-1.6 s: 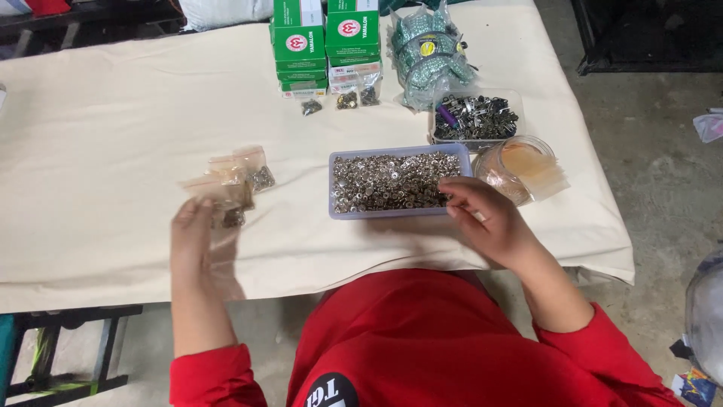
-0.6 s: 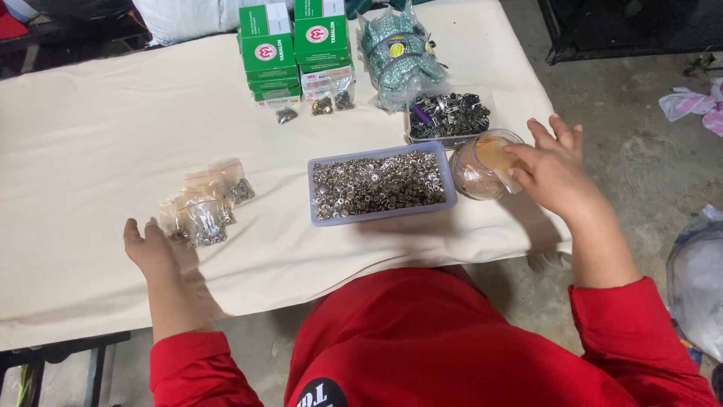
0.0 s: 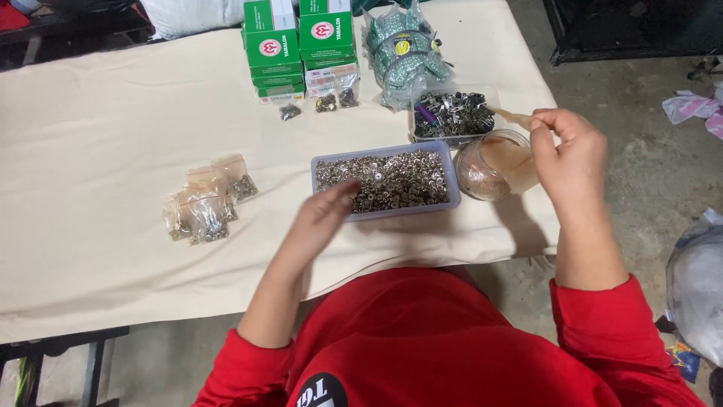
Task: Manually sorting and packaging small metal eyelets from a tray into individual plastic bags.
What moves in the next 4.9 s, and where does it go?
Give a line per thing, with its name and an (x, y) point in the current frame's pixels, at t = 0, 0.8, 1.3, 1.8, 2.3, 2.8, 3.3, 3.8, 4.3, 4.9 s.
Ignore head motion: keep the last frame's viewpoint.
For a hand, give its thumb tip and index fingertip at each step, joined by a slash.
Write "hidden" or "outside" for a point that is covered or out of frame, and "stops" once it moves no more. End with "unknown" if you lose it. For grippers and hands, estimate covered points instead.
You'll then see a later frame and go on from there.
small clear zip bag: (517, 119) (382, 203) (388, 246) (373, 263) (326, 177) (350, 168) (358, 173) (360, 174) stops
handful of silver metal eyelets: hidden hidden hidden hidden hidden (399, 172) (410, 174) (410, 170) (418, 162) (389, 166)
left hand: (349, 200)/(359, 180) (391, 205)/(393, 200) (394, 244)/(402, 246) (387, 266)/(400, 245) (327, 170)/(322, 152) (364, 173)/(348, 149) (371, 181)/(357, 152) (375, 183)/(362, 155) (375, 184)/(364, 156) (378, 187)/(369, 159)
right hand: (541, 125)/(530, 123) (411, 201)/(400, 188) (395, 259)/(385, 254) (387, 257)/(372, 262) (377, 205)/(376, 171) (397, 175)/(393, 164) (404, 168)/(404, 162) (410, 171)/(403, 156) (414, 155)/(408, 147) (382, 164)/(375, 155)

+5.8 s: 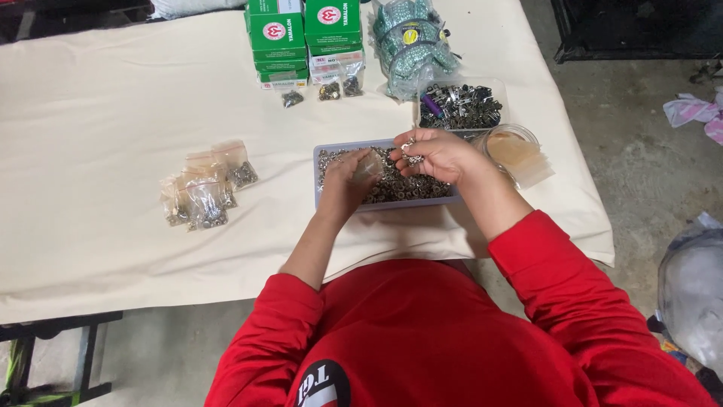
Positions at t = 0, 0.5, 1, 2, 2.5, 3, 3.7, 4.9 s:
handful of silver metal eyelets: (411, 154) (399, 153) (404, 161) (391, 163) (408, 155) (397, 160) (387, 161) (393, 152)
right hand: (405, 151)/(395, 142) (389, 148)/(379, 142) (392, 151)/(384, 150) (379, 150)/(374, 150) (400, 145)/(389, 142) (386, 150)/(375, 147) (384, 154)/(373, 147) (394, 159)/(377, 146)

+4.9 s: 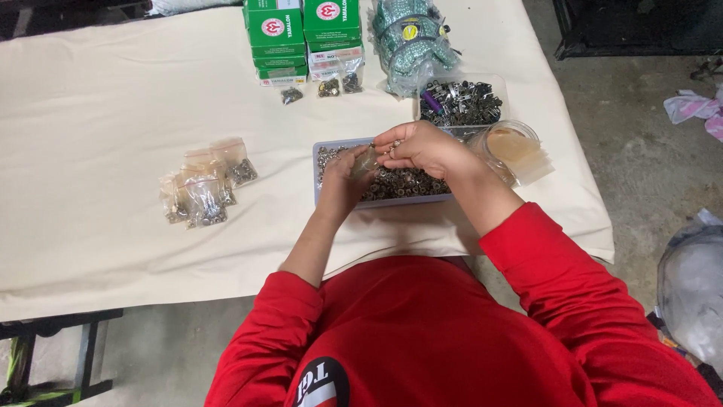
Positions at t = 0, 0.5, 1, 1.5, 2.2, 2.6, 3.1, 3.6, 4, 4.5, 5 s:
handful of silver metal eyelets: (392, 149) (402, 144) (394, 145) (405, 154) (392, 163) (404, 154) (389, 160) (386, 148) (383, 151) (382, 147) (407, 150)
right hand: (393, 157)/(377, 143) (402, 148)/(386, 134) (390, 147)/(376, 134) (394, 141)/(387, 136) (376, 148)/(370, 149) (398, 149)/(383, 142) (373, 154)/(369, 152) (390, 148)/(378, 141) (385, 153)/(374, 143) (384, 151)/(372, 141) (404, 144)/(392, 138)

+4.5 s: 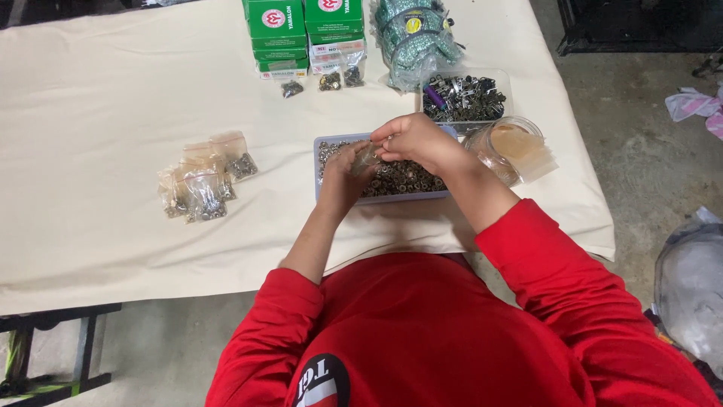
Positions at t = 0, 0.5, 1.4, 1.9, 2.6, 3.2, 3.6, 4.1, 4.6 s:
handful of silver metal eyelets: (384, 142) (410, 146) (387, 144) (400, 140) (405, 141) (386, 144) (387, 143) (387, 143) (374, 147)
right hand: (386, 147)/(374, 136) (406, 140)/(394, 134) (389, 147)/(376, 139) (403, 143)/(389, 126) (405, 133)/(391, 123) (387, 141)/(374, 132) stops

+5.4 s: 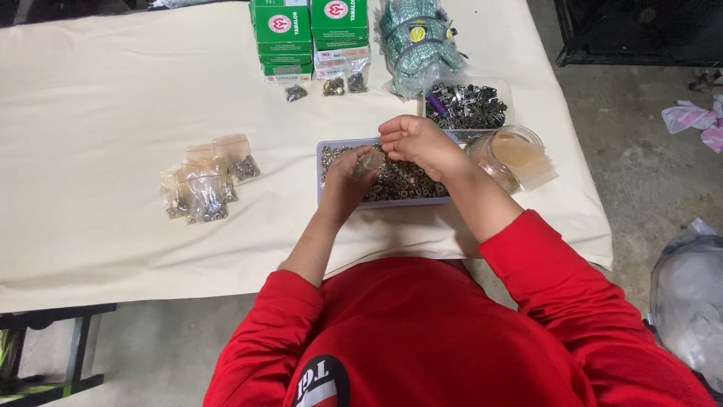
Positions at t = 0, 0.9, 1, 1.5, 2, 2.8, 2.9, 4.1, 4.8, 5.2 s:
small clear zip bag: (368, 164) (336, 155) (298, 148) (163, 206) (180, 205) stops
small clear zip bag: hidden hidden hidden hidden hidden (517, 155) (517, 154) (395, 187) (409, 221) (413, 241)
handful of silver metal eyelets: (366, 171) (258, 200) (245, 203) (175, 222) (186, 219) stops
left hand: (379, 172)/(370, 146) (347, 156)/(338, 134) (312, 146)/(298, 125) (175, 202)/(148, 196) (306, 225)/(304, 212) (295, 215)/(288, 230) (295, 207)/(297, 211) (387, 181)/(395, 178) (411, 218)/(412, 211) (414, 231)/(424, 226)
right hand: (397, 149)/(381, 130) (415, 159)/(397, 141) (418, 167)/(405, 151) (429, 179)/(419, 165) (425, 186)/(413, 173) (510, 158)/(518, 143) (511, 157)/(516, 148) (404, 218)/(405, 210) (411, 222)/(404, 214) (406, 248)/(405, 255)

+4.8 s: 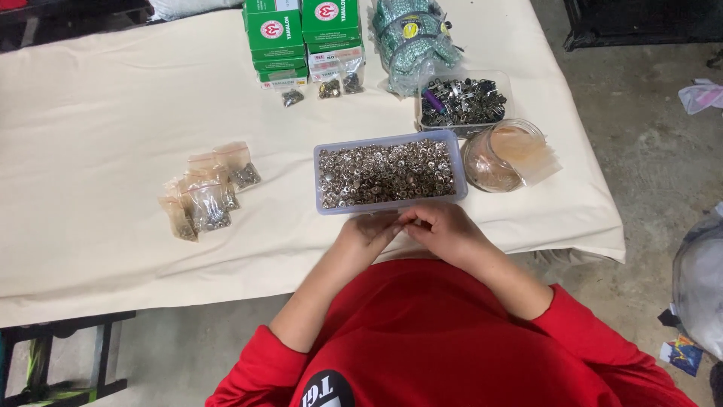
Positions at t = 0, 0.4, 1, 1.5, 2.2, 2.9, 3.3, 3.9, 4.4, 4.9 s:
small clear zip bag: (403, 226) (408, 247) (384, 265) (377, 220) (346, 162) (350, 160) (359, 167) (370, 169) stops
handful of silver metal eyelets: hidden hidden hidden hidden hidden (399, 173) (417, 163) (398, 154) (384, 156) (390, 152)
left hand: (404, 224)/(406, 217) (406, 238)/(417, 232) (391, 278)/(400, 264) (385, 236)/(391, 221) (357, 160)/(348, 142) (364, 161)/(352, 141) (374, 172)/(363, 149) (377, 181)/(371, 156) stops
right hand: (406, 227)/(399, 220) (403, 253)/(402, 260) (388, 268)/(403, 274) (409, 207)/(393, 205) (408, 156)/(398, 156) (403, 184)/(395, 163) (416, 160)/(409, 150) (399, 155)/(390, 143) (384, 157)/(375, 145) (390, 156)/(381, 146)

